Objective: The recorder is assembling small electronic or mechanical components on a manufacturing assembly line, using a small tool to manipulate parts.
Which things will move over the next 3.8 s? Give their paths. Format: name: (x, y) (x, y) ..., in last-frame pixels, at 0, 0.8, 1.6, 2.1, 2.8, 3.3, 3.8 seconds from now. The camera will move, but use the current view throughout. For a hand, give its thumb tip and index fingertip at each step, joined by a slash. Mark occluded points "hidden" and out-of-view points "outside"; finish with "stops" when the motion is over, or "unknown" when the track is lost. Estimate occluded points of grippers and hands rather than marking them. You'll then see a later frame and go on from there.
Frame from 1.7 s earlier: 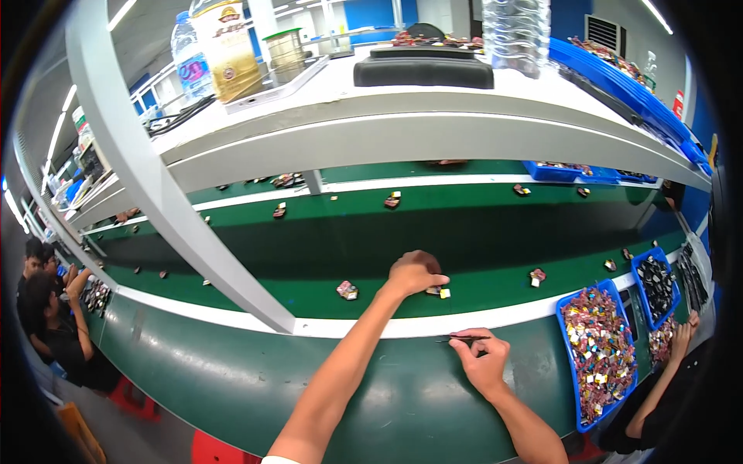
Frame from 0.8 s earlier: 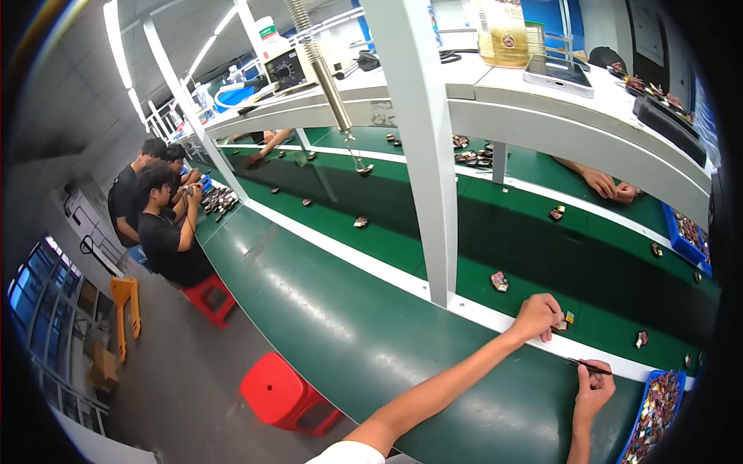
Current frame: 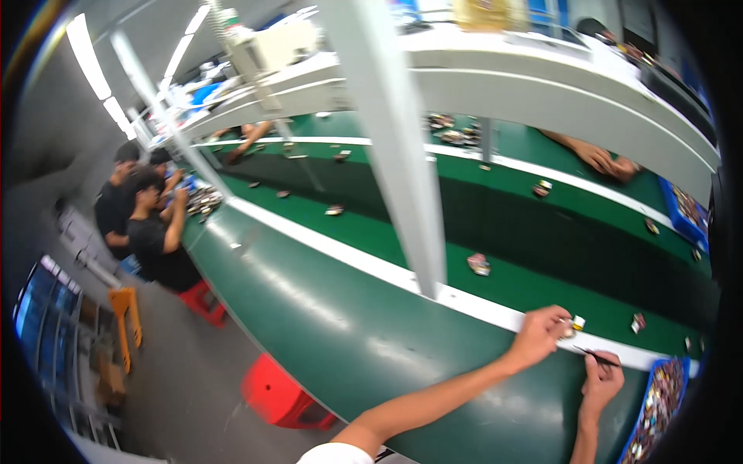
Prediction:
black tweezers: (599, 358) (573, 362) (576, 356) (579, 357) (578, 360) (579, 361) (584, 360)
small black wired electronic module: (571, 326) (547, 340) (553, 344) (555, 344) (557, 343) (557, 345) (561, 348)
left hand: (569, 321)/(569, 318) (544, 332)/(546, 327) (549, 340)/(553, 334) (549, 340)/(554, 334) (550, 337)/(557, 335) (553, 337)/(558, 335) (557, 340)/(562, 339)
right hand: (590, 359)/(597, 355) (559, 358)/(568, 355) (566, 357)/(572, 353) (567, 357)/(573, 351) (565, 359)/(573, 354) (566, 359)/(574, 355) (571, 359)/(578, 355)

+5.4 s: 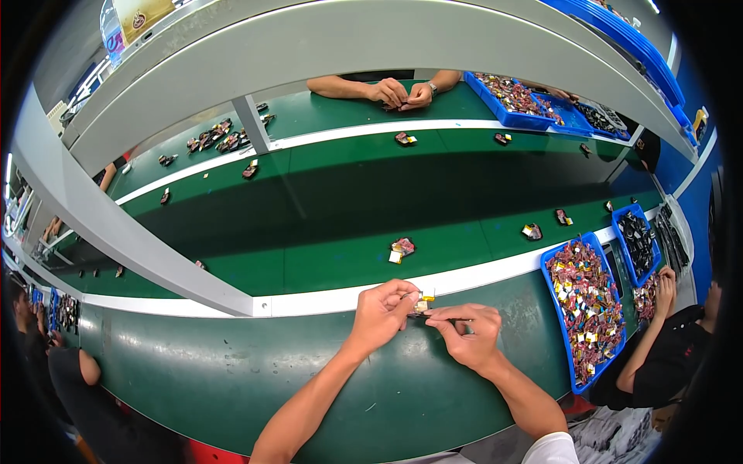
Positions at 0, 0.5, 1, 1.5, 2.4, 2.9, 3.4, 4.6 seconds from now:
black tweezers: (447, 318) (442, 325) (446, 322) (454, 312) (455, 306) (478, 291) (481, 290) (495, 285)
small black wired electronic module: (420, 304) (421, 305) (422, 296) (382, 271) (315, 224) stops
small black wired electronic module: (402, 249) (402, 249) (402, 249) (402, 249) (368, 274) (460, 297) (460, 290) (487, 286)
left hand: (415, 297)/(418, 295) (415, 296)/(418, 294) (406, 285)/(406, 281) (323, 212)/(317, 214) (351, 256)/(346, 254) (427, 284)/(422, 285) (433, 286)/(430, 282) (451, 287)/(454, 275)
right hand: (432, 318)/(437, 318) (432, 323)/(431, 325) (437, 320)/(442, 320) (447, 311)/(453, 312) (447, 309)/(454, 307) (458, 297)/(464, 292) (467, 293)/(472, 289) (480, 289)/(482, 287)

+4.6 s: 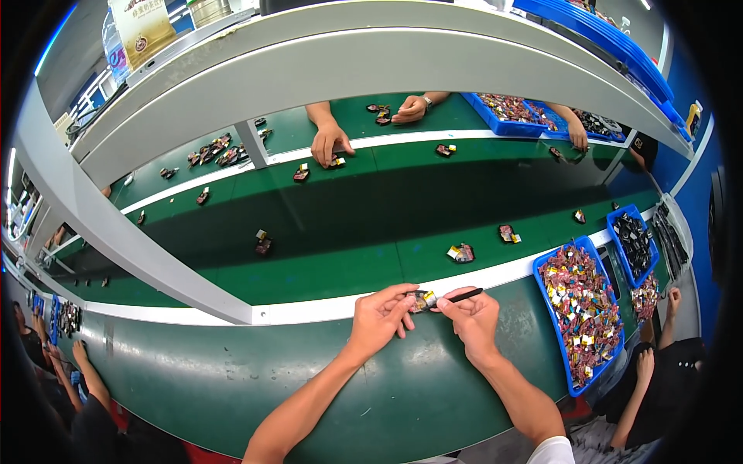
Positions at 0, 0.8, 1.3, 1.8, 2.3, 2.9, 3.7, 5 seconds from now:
black tweezers: (459, 297) (467, 294) (474, 299) (479, 301) (487, 296) (486, 303) (482, 315) (489, 291)
small black wired electronic module: (423, 302) (435, 298) (448, 297) (460, 294) (472, 289) (482, 288) (486, 292) (380, 238)
left hand: (411, 299)/(416, 288) (420, 294)/(425, 287) (428, 293)/(434, 288) (434, 291)/(441, 286) (445, 293)/(448, 284) (450, 291)/(453, 283) (453, 295)/(455, 289) (411, 255)/(398, 267)
right hand: (442, 301)/(445, 299) (451, 300)/(455, 296) (456, 303)/(462, 297) (461, 304)/(467, 301) (469, 299)/(476, 295) (472, 304)/(478, 301) (472, 311)/(475, 312) (479, 295)/(483, 291)

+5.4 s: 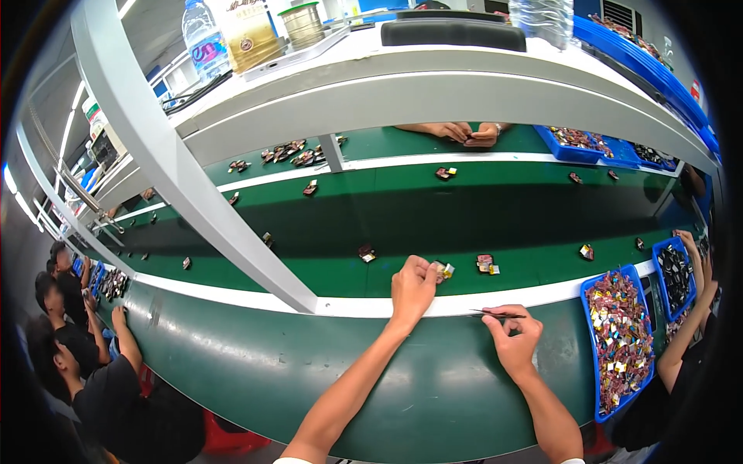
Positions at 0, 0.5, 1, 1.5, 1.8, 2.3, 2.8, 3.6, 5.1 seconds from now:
black tweezers: (497, 314) (513, 310) (517, 310) (516, 313) (519, 308) stops
small black wired electronic module: (441, 271) (466, 288) (479, 290) (488, 294) (491, 297) (496, 298) (500, 297) (501, 298) (490, 261)
small black wired electronic module: (486, 264) (486, 264) (486, 264) (486, 264) (486, 264) (486, 264) (486, 264) (486, 264) (431, 270)
left hand: (434, 266)/(428, 271) (467, 285)/(466, 286) (469, 289)/(470, 290) (479, 296)/(479, 297) (484, 300)/(484, 299) (487, 302)/(487, 299) (484, 301)/(491, 299) (484, 302)/(490, 299) (417, 259)/(417, 252)
right hand: (487, 317)/(492, 321) (502, 312)/(509, 306) (502, 313)/(509, 309) (501, 314)/(508, 310) (504, 312)/(510, 307) (507, 312)/(512, 307) (506, 313)/(512, 310) (505, 314)/(511, 311) (512, 308)/(517, 303)

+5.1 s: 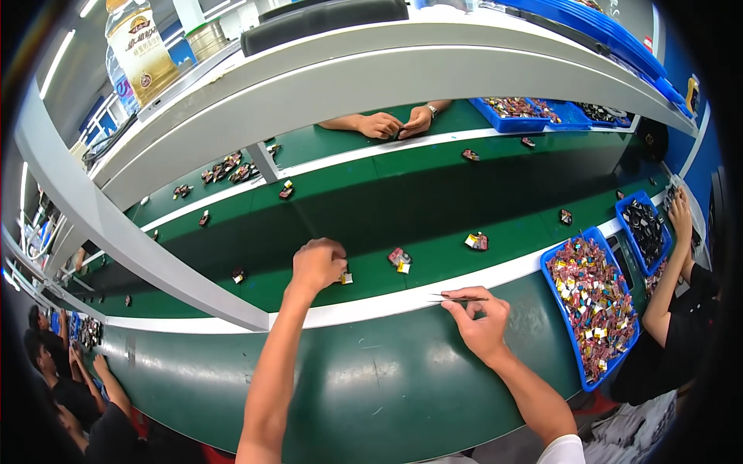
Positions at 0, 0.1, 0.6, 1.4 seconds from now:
small black wired electronic module: (344, 275) (341, 277) (392, 292) (432, 296)
left hand: (344, 262)/(344, 254) (336, 269)/(337, 262) (382, 288)/(382, 287) (421, 299)/(425, 289)

